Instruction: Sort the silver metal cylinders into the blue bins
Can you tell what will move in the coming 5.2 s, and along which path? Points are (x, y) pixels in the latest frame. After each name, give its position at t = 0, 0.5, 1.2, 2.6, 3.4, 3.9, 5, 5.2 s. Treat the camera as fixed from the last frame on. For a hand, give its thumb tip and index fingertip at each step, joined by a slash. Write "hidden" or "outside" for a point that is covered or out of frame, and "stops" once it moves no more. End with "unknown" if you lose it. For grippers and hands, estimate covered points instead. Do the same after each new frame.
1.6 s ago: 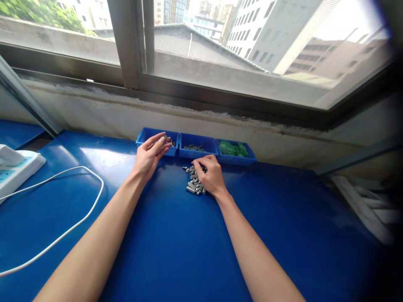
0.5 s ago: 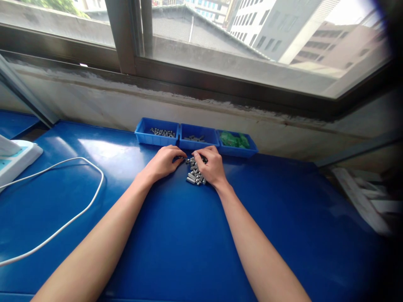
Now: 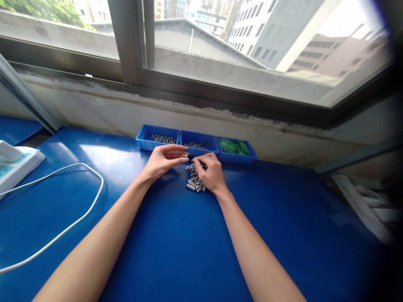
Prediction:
short silver screw: (186, 155) (171, 143) hidden hidden hidden hidden hidden hidden
short silver screw: hidden (188, 167) (189, 164) (170, 138) hidden hidden hidden hidden
left hand: (189, 160)/(188, 149) (172, 138)/(169, 137) (189, 163)/(193, 160) (169, 137)/(167, 133) (186, 169)/(197, 165) (185, 162)/(188, 156) (169, 136)/(168, 133) (173, 139)/(173, 138)
right hand: (194, 159)/(191, 163) (194, 159)/(191, 163) (195, 159)/(191, 162) (205, 153)/(199, 156) (201, 162)/(198, 158) (209, 158)/(204, 155) (191, 170)/(188, 165) (187, 173)/(185, 166)

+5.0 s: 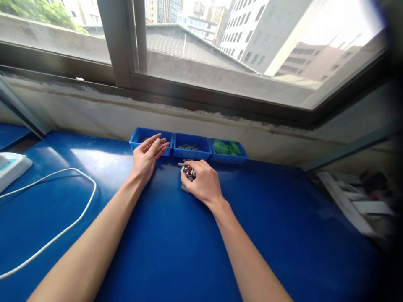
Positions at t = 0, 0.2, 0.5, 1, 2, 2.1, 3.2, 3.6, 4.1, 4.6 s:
short silver screw: hidden hidden hidden hidden hidden hidden hidden (182, 168) (177, 143) hidden
left hand: (163, 139)/(162, 136) (167, 142)/(167, 140) (167, 143)/(167, 142) (172, 150)/(174, 148) (176, 160)/(179, 158) (176, 160)/(179, 158) (174, 160)/(179, 160) (173, 156)/(177, 156) (173, 156)/(177, 156) (182, 166)/(183, 162)
right hand: (185, 172)/(182, 167) (182, 175)/(179, 168) (184, 175)/(179, 167) (181, 176)/(176, 164) (196, 156)/(199, 155) (195, 156)/(199, 154) (191, 169)/(190, 171) (187, 169)/(186, 172) (174, 141)/(175, 140) (194, 169)/(189, 171)

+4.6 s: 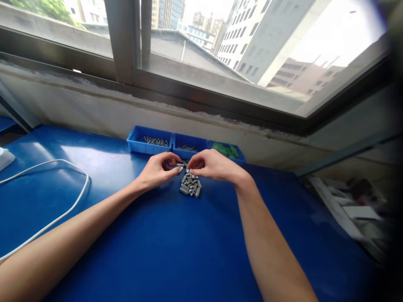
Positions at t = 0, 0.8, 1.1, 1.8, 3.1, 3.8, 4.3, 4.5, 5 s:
short silver screw: hidden hidden (181, 169) (170, 140) hidden hidden hidden hidden hidden
short silver screw: hidden hidden hidden hidden (194, 177) (202, 169) (180, 148) (170, 142) hidden
left hand: (181, 167)/(182, 163) (177, 164)/(179, 161) (175, 160)/(177, 158) (176, 161)/(179, 162) (183, 179)/(189, 177) (183, 178)/(190, 174) (167, 155)/(171, 156) (167, 155)/(172, 156) (189, 198)/(188, 182)
right hand: (194, 171)/(189, 172) (192, 175)/(186, 176) (189, 173)/(184, 174) (169, 137)/(172, 138) (197, 181)/(190, 176) (204, 169)/(205, 165) (180, 150)/(182, 147) (171, 142)/(169, 137) (200, 177)/(199, 174)

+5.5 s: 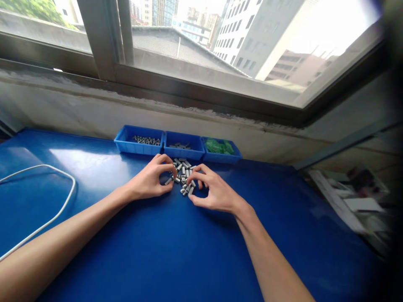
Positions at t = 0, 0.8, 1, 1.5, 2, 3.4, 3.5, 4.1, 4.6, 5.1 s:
short silver screw: hidden hidden hidden (178, 168) (175, 155) hidden hidden hidden hidden hidden
short silver screw: hidden hidden hidden hidden hidden (176, 170) (176, 171) (174, 159) (162, 143) hidden
left hand: (171, 180)/(177, 177) (172, 175)/(176, 174) (170, 172)/(175, 168) (176, 177)/(177, 170) (166, 161)/(170, 159) (166, 164)/(171, 164) (166, 164)/(172, 163) (164, 161)/(170, 159) (162, 159)/(168, 159) (166, 161)/(171, 160)
right hand: (193, 196)/(188, 186) (188, 170)/(184, 170) (180, 173)/(173, 171) (178, 169)/(178, 169) (176, 157)/(176, 154) (183, 172)/(176, 172) (183, 172)/(175, 172) (176, 164)/(177, 159) (161, 144)/(163, 141) (169, 152)/(165, 148)

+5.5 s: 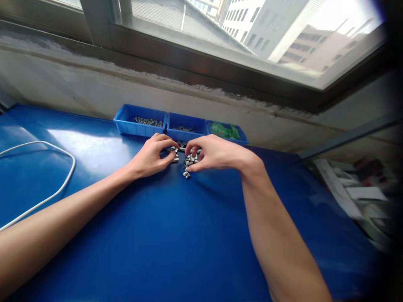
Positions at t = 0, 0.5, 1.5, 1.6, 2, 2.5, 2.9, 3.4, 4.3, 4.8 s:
short silver screw: hidden hidden (166, 129) (158, 123) hidden hidden hidden hidden hidden hidden
short silver screw: hidden (186, 177) (186, 177) (186, 177) (186, 177) (185, 171) (183, 162) (187, 155) hidden hidden
left hand: (174, 153)/(179, 149) (174, 149)/(178, 149) (170, 146)/(176, 146) (170, 146)/(176, 147) (171, 147)/(176, 149) (170, 147)/(176, 148) (170, 147)/(176, 148) (175, 160)/(182, 154) (169, 146)/(176, 147) (173, 161)/(183, 156)
right hand: (191, 170)/(187, 159) (192, 160)/(184, 161) (167, 127)/(167, 124) (161, 121)/(160, 116) (173, 139)/(172, 139) (189, 175)/(184, 174) (186, 168)/(180, 163) (187, 157)/(190, 151) (176, 125)/(174, 120) (197, 173)/(194, 171)

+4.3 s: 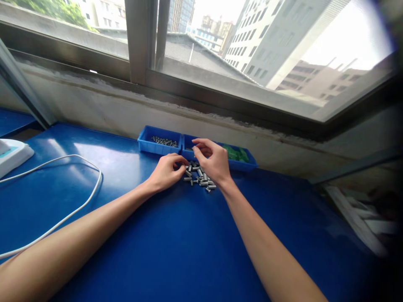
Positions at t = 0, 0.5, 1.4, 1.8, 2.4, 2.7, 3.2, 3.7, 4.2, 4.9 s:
short silver screw: hidden (207, 190) (202, 189) (203, 190) (203, 178) (183, 143) hidden hidden hidden hidden
short silver screw: hidden hidden hidden hidden hidden hidden hidden hidden (202, 176) (203, 157)
left hand: (184, 166)/(190, 166) (187, 181)/(197, 176) (190, 184)/(196, 182) (189, 183)/(195, 181) (188, 171)/(193, 169) (172, 156)/(178, 160) (179, 163)/(185, 166) (182, 168)/(189, 170) stops
right hand: (193, 148)/(191, 143) (210, 194)/(207, 192) (205, 194)/(202, 192) (205, 193)/(204, 195) (202, 179)/(203, 179) (182, 146)/(182, 143) (200, 166)/(196, 165) (204, 180)/(200, 180) (203, 178)/(200, 175) (206, 155)/(209, 154)

